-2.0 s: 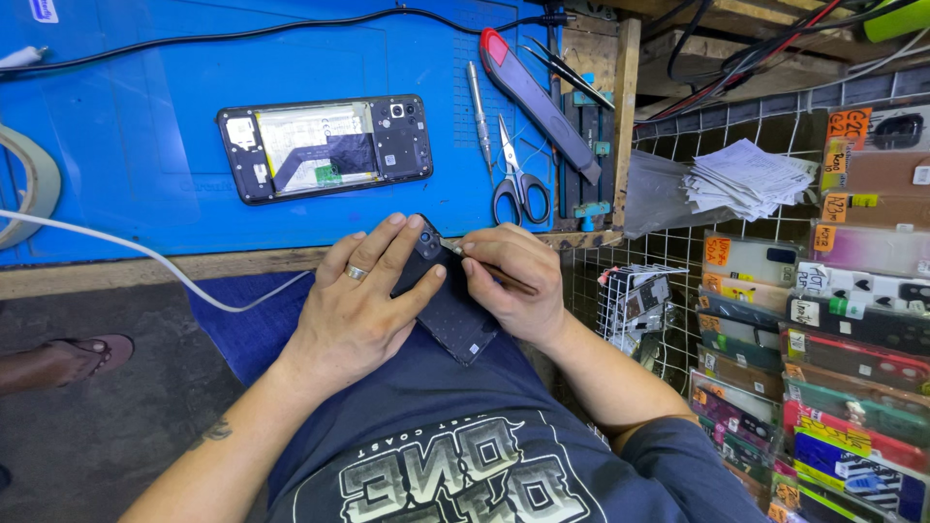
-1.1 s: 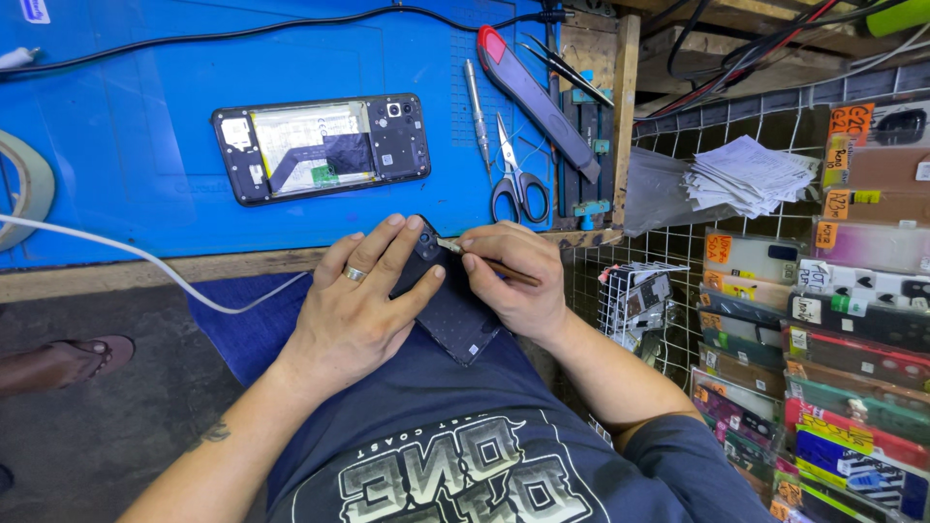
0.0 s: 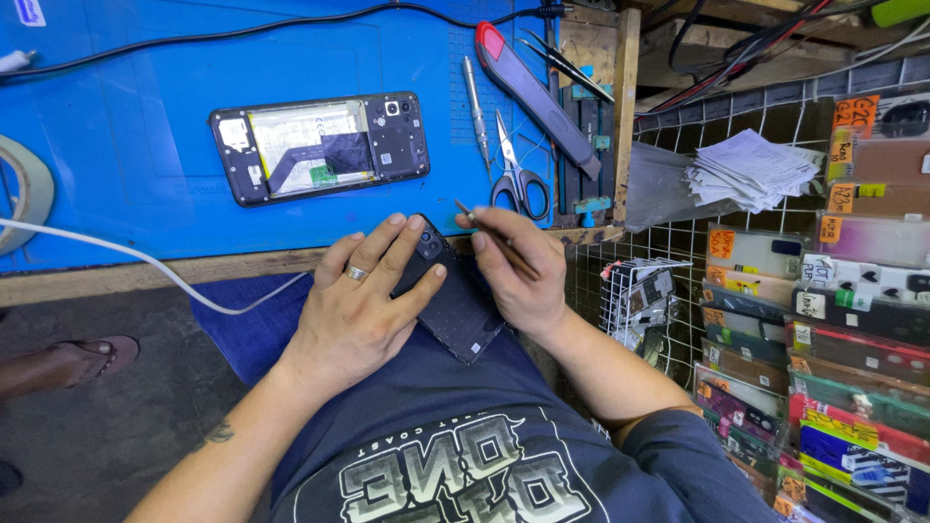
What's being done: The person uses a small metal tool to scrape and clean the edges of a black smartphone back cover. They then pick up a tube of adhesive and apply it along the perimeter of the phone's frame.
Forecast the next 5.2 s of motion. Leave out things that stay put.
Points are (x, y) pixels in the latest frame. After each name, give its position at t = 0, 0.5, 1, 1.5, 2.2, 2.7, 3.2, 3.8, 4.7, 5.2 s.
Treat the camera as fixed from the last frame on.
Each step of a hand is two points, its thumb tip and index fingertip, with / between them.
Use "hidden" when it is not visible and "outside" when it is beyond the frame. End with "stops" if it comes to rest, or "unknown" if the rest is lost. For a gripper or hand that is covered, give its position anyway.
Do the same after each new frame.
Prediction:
small metal blade tool with brown handle: (497, 241) (441, 255) (454, 251) (488, 249) (442, 257) (448, 256) (456, 255) (467, 261) (483, 270) (488, 274)
left hand: (413, 305)/(439, 271) (412, 298)/(433, 272) (411, 305)/(436, 275) (409, 306)/(436, 273) (413, 301)/(424, 287) (410, 305)/(435, 275) stops
right hand: (477, 236)/(474, 212) (436, 262)/(416, 228) (451, 254)/(433, 222) (478, 244)/(469, 227) (445, 269)/(426, 245) (445, 262)/(431, 238) (449, 264)/(438, 240) (461, 269)/(453, 242) (476, 277)/(468, 254) (482, 282)/(473, 258)

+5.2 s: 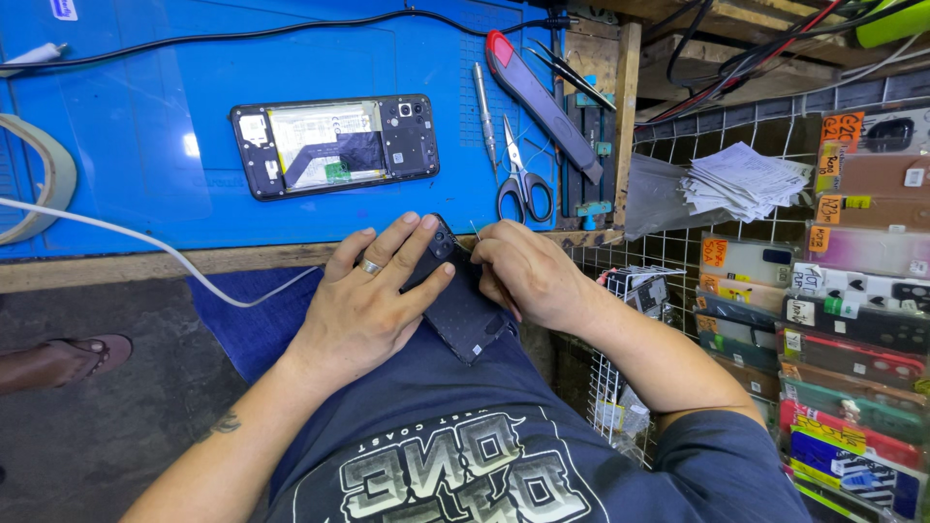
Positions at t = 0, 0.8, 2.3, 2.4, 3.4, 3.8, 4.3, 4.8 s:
black phone back cover: (449, 293) (458, 293) (468, 291) stops
small metal blade tool with brown handle: (494, 272) (532, 262) (518, 281) (516, 280) stops
left hand: (416, 305)/(446, 272) (423, 300)/(453, 268) (436, 304)/(461, 261) stops
right hand: (488, 280)/(480, 255) (510, 258)/(499, 232) (496, 276)/(496, 261) (493, 278)/(492, 259) (493, 264)/(498, 248) (488, 267)/(505, 262) stops

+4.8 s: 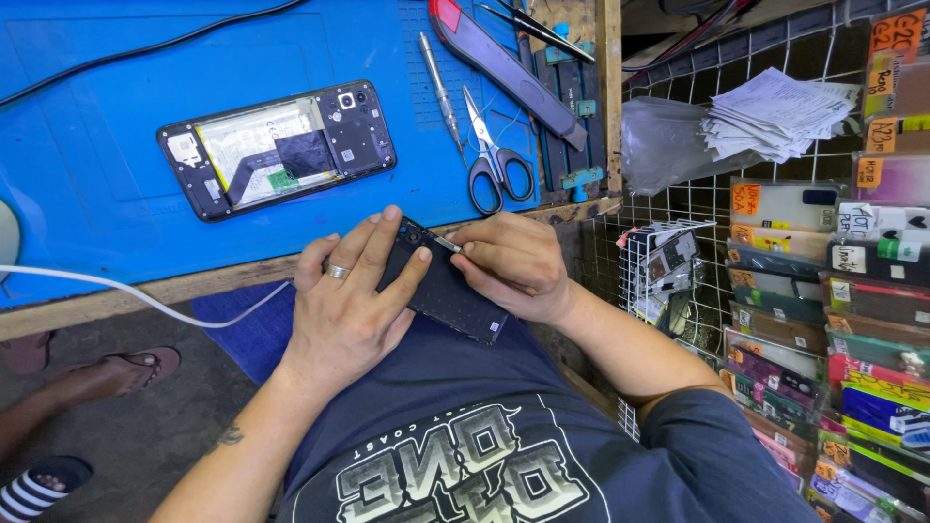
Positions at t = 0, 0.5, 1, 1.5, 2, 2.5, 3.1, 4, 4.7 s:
small metal blade tool with brown handle: (481, 266) (476, 260) (482, 263) (475, 264) (489, 250) (446, 258) (471, 241) (430, 258) (446, 265)
left hand: (407, 307)/(424, 255) (407, 306)/(424, 254) (405, 301)/(423, 253) (407, 305)/(424, 253) (405, 305)/(425, 257) (403, 307)/(420, 264) (404, 305)/(424, 262) (400, 305)/(412, 270) (402, 303)/(414, 262)
right hand: (454, 261)/(466, 253) (446, 253)/(461, 248) (452, 256)/(465, 246) (444, 253)/(457, 248) (465, 235)/(463, 216) (437, 267)/(417, 236) (442, 230)/(442, 216) (426, 262)/(418, 233) (425, 257)/(424, 245)

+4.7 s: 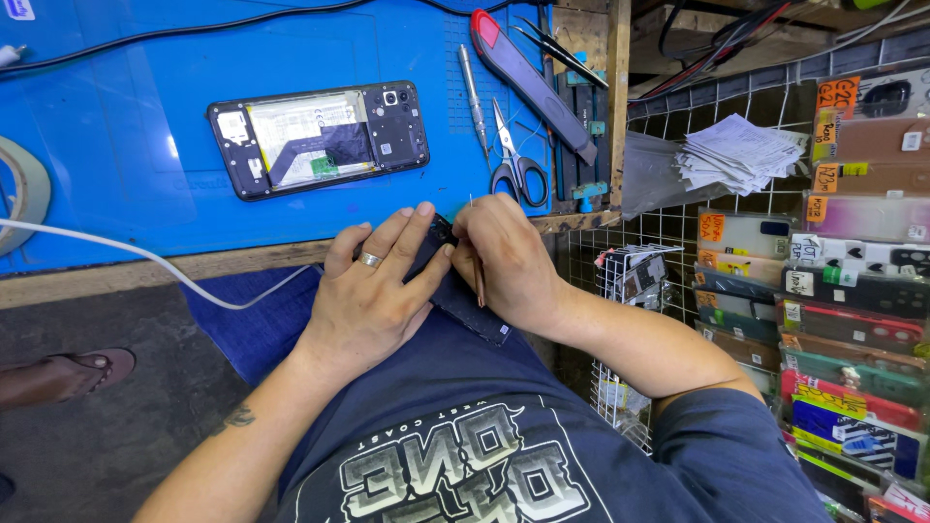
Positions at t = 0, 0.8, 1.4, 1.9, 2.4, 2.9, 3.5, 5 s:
black phone back cover: (455, 286) (467, 281) (471, 281) (473, 281) (470, 281) (468, 280) (466, 280) (468, 264)
small metal blade tool with brown handle: (477, 253) (545, 233) (567, 254) (541, 257) (516, 260) (506, 255) (511, 251) (532, 211)
left hand: (425, 290)/(444, 250) (427, 294)/(450, 250) (428, 293)/(453, 250) (427, 296)/(444, 244) (426, 296)/(443, 244) (427, 297)/(445, 243) (427, 299)/(448, 248) (431, 264)/(441, 224)
right hand: (455, 245)/(460, 232) (515, 224)/(501, 193) (533, 245)/(531, 228) (513, 253)/(510, 232) (488, 259)/(487, 242) (479, 254)/(479, 235) (482, 253)/(489, 240) (502, 221)/(498, 200)

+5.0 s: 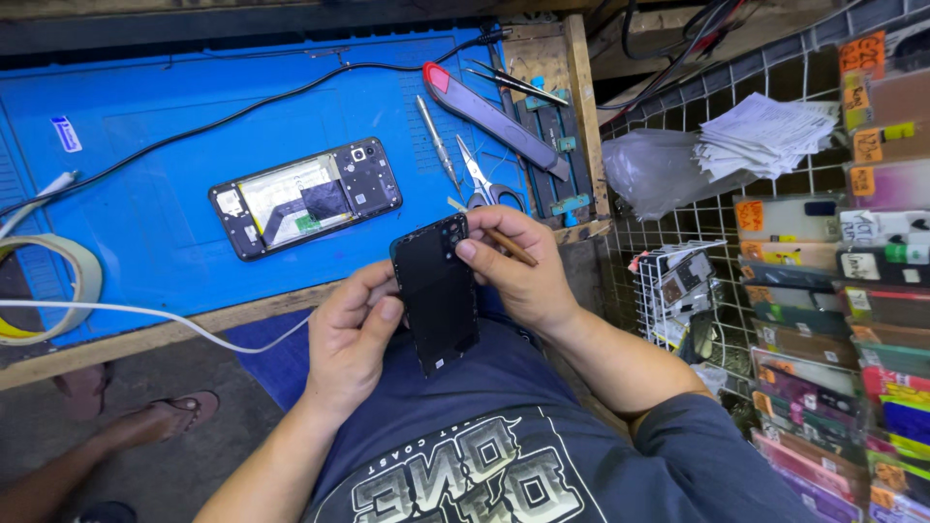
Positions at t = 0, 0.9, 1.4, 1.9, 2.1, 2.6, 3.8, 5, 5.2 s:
black phone back cover: (436, 293) (445, 296) (465, 310) (466, 313) (465, 314) (470, 315) (488, 312) (505, 314) (508, 320)
small metal blade tool with brown handle: (493, 234) (489, 249) (487, 247) (481, 249) (479, 250) (480, 251) (476, 256) (503, 254) (498, 261)
left hand: (398, 299)/(406, 261) (416, 259)/(413, 243) (421, 257)/(408, 265) (410, 260)/(404, 266) (411, 262)/(403, 270) (415, 258)/(404, 257) (404, 290)/(399, 280) (422, 334)/(407, 321) (434, 307)/(419, 293)
right hand: (464, 248)/(459, 228) (459, 264)/(450, 248) (458, 267)/(446, 251) (455, 268)/(440, 252) (454, 269)/(439, 253) (454, 268)/(440, 253) (443, 275)/(445, 261) (467, 280)/(461, 269) (462, 292)/(453, 279)

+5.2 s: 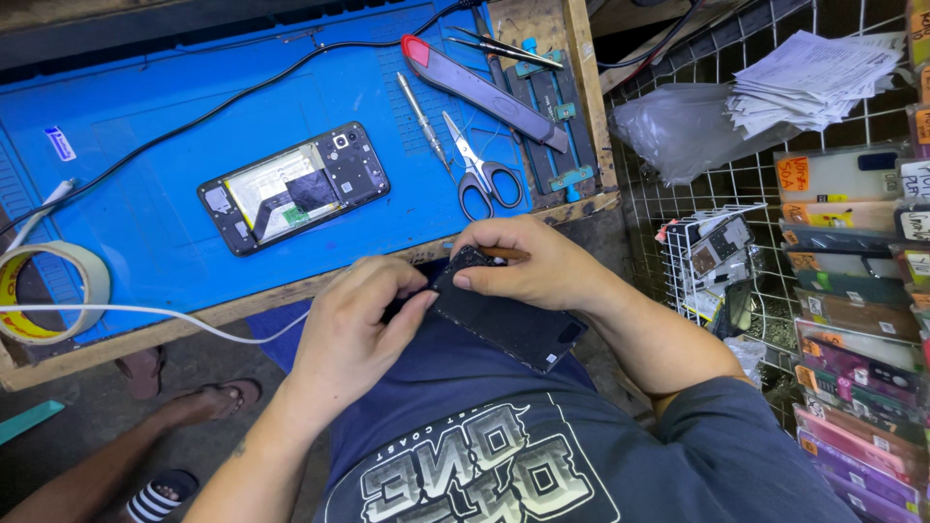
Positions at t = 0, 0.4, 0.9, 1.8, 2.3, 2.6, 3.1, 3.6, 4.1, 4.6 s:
black phone back cover: (507, 312) (507, 320) (512, 332) (513, 322) (510, 323) (509, 333) stops
small metal blade tool with brown handle: (497, 251) (487, 265) (479, 281) (507, 266) (506, 270) (492, 284) (482, 287) (478, 288) stops
left hand: (429, 301)/(413, 287) (441, 288)/(426, 282) (442, 295)/(430, 290) (408, 318)/(400, 312) (423, 319)/(420, 313) (451, 294)/(440, 291) (448, 294)/(431, 296) (448, 296)/(428, 298) (433, 300)/(420, 299) (428, 302)/(419, 304)
right hand: (460, 284)/(452, 271) (458, 292)/(449, 272) (453, 303)/(453, 286) (470, 301)/(454, 287) (467, 303)/(452, 290) (460, 313)/(461, 295) (459, 305)/(462, 295) (457, 306)/(469, 299) (455, 308)/(465, 301) (452, 314)/(463, 308)

